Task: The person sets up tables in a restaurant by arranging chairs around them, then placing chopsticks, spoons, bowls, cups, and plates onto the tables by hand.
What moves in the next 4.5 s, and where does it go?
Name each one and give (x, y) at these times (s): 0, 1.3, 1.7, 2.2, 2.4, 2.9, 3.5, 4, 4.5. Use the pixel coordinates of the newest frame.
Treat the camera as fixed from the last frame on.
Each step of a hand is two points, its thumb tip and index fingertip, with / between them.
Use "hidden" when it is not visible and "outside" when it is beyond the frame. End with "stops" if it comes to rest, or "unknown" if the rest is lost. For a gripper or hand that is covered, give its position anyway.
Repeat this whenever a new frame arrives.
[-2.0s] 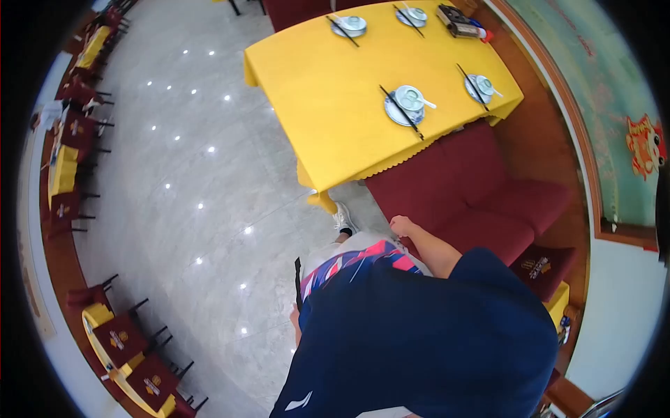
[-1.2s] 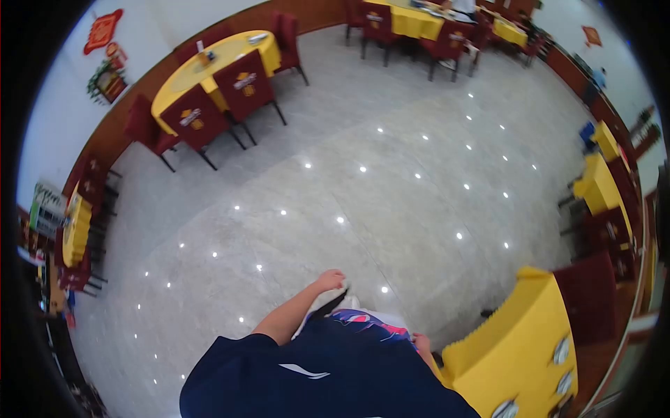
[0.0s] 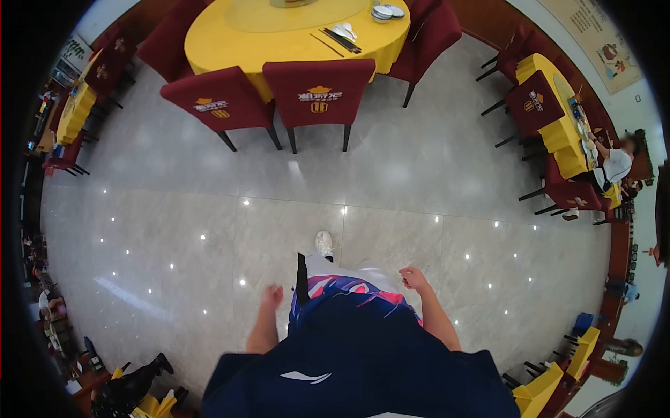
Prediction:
maroon covered chair: (317, 96) (317, 96) (317, 96) (317, 96) (317, 96) (313, 93) (310, 90) (322, 122) (322, 122)
left hand: (275, 286)/(277, 287) (329, 40)/(323, 42) (341, 39)/(337, 39) (345, 41)/(338, 41) (342, 38)/(336, 41) (292, 57)/(298, 50) (305, 69)/(308, 62) (304, 108)/(310, 97) (334, 118)/(329, 102)
right hand: (402, 271)/(399, 271) (356, 44)/(358, 42) (354, 41)/(354, 38) (359, 45)/(355, 39) (360, 42)/(358, 38) (360, 59)/(346, 52) (359, 69)/(353, 61) (363, 110)/(359, 101) (361, 125)/(342, 102)

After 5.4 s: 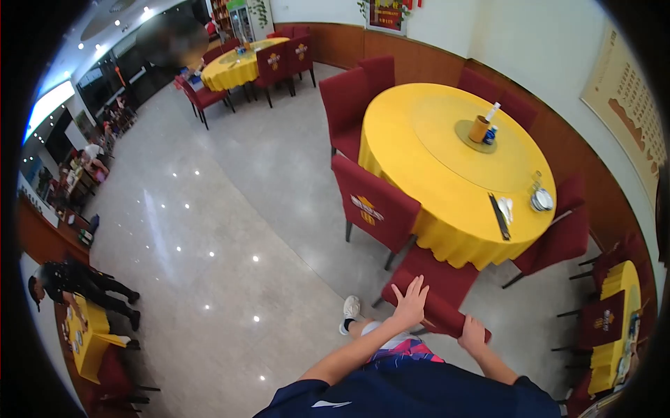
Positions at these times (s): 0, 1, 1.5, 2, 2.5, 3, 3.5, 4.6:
maroon covered chair: (437, 295) (420, 281) stops
maroon covered chair: (375, 209) (371, 198) (345, 226) (345, 233) stops
thin-framed eyeglasses: hidden hidden hidden hidden hidden (256, 99) (277, 88) hidden
left hand: (417, 305)/(427, 286) (332, 158)/(339, 153) (294, 190)/(308, 185) (207, 71)/(208, 70) (211, 76)/(218, 73) (251, 96)/(257, 91) (268, 89)/(274, 87) (278, 120)/(279, 120)
right hand: (458, 335)/(464, 313) (389, 196)/(391, 189) (351, 236)/(355, 221) (200, 121)/(205, 135) (212, 80)/(212, 90) (266, 105)/(269, 108) (290, 87)/(292, 89) (270, 123)/(275, 128)

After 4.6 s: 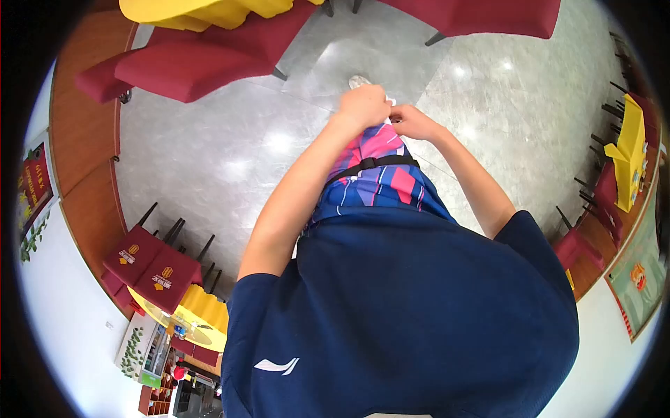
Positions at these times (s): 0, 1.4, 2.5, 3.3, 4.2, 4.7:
maroon covered chair: (209, 60) (209, 60) (210, 60) (226, 72) (228, 84) (228, 84)
left hand: (389, 104)/(378, 107) (282, 206)/(283, 203) (123, 80)/(123, 59) (125, 106)/(126, 101) (76, 94)/(75, 80) (81, 94)/(80, 88)
right hand: (384, 128)/(378, 119) (344, 90)/(351, 63) (170, 99)/(163, 67) (173, 122)/(168, 107) (99, 99)/(93, 81) (103, 100)/(101, 93)

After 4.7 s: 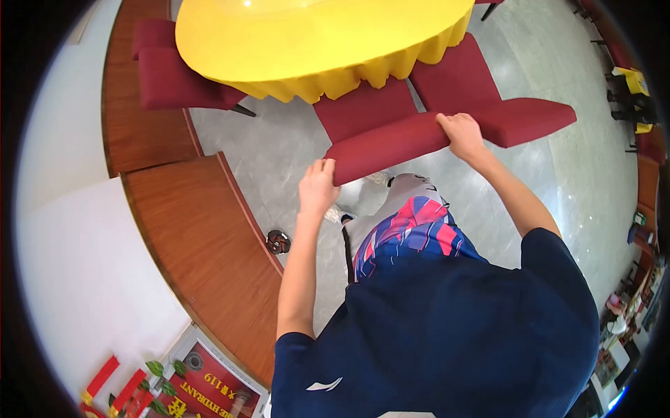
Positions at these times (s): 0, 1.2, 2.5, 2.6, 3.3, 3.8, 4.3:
maroon covered chair: (379, 134) (367, 154) stops
maroon covered chair: (178, 84) (178, 84) (178, 84) (178, 84) (176, 75) (179, 82) (161, 108)
left hand: (333, 181)/(331, 165) (191, 232)/(199, 230) (117, 123)/(120, 123) (114, 106)/(117, 105) (134, 59)/(133, 50) (136, 70)/(141, 67) (122, 94)/(126, 93)
right hand: (452, 132)/(444, 123) (287, 124)/(289, 126) (150, 82)/(153, 60) (150, 82)/(155, 60) (140, 87)/(142, 81) (137, 103)/(139, 101) (120, 130)/(123, 123)

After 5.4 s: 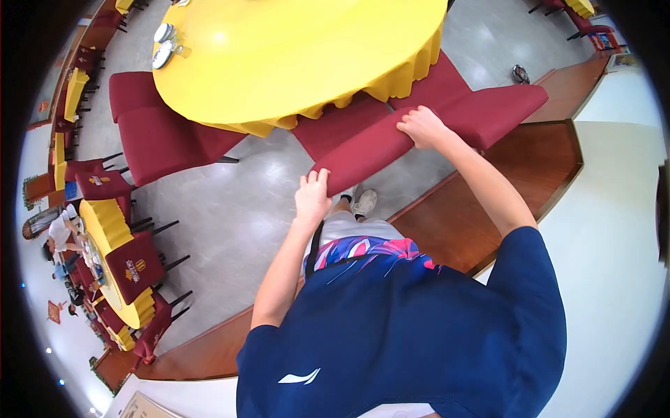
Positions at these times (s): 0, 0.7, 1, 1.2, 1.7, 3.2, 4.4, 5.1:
maroon covered chair: (353, 144) (365, 173) (353, 164) stops
maroon covered chair: (167, 144) (167, 144) (167, 144) (167, 144) (167, 144) (152, 147) (144, 149) (144, 149)
maroon covered chair: (134, 94) (134, 94) (134, 94) (134, 94) (134, 94) (134, 94) (137, 90) (122, 107)
left hand: (323, 194)/(326, 173) (305, 236)/(304, 215) (200, 221)/(205, 224) (164, 214)/(171, 212) (117, 186)/(116, 172) (114, 136)/(114, 132) (114, 82)/(114, 76) (98, 109)/(100, 100)
right hand: (414, 138)/(408, 132) (438, 164)/(428, 143) (278, 176)/(280, 167) (190, 208)/(192, 204) (127, 170)/(132, 150) (127, 188)/(129, 180) (114, 115)/(117, 104) (104, 139)/(106, 130)

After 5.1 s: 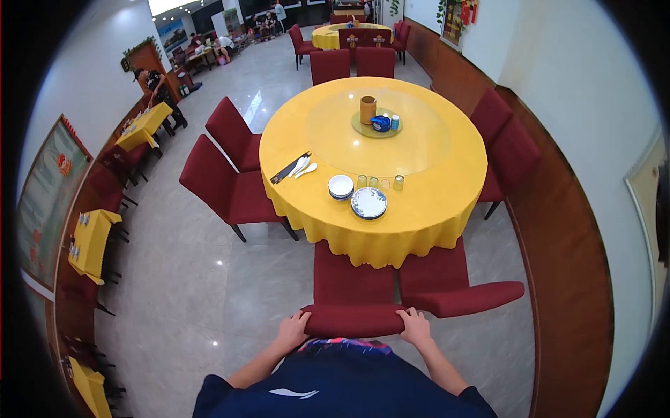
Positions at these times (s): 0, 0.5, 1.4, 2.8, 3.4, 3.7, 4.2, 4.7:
maroon covered chair: (353, 303) (347, 307) (279, 266) hidden hidden hidden hidden hidden
left hand: (313, 332)/(310, 313) (303, 332)/(307, 309) (167, 360)/(170, 363) (96, 257)/(98, 258) (89, 249)/(91, 249) (85, 241)/(87, 242) (99, 243)/(101, 246) (90, 277)/(92, 277)
right hand: (405, 329)/(401, 312) (400, 328)/(410, 307) (259, 220)/(262, 223) (128, 217)/(129, 216) (93, 212)/(94, 213) (95, 206)/(96, 208) (99, 205)/(100, 205) (100, 230)/(101, 229)

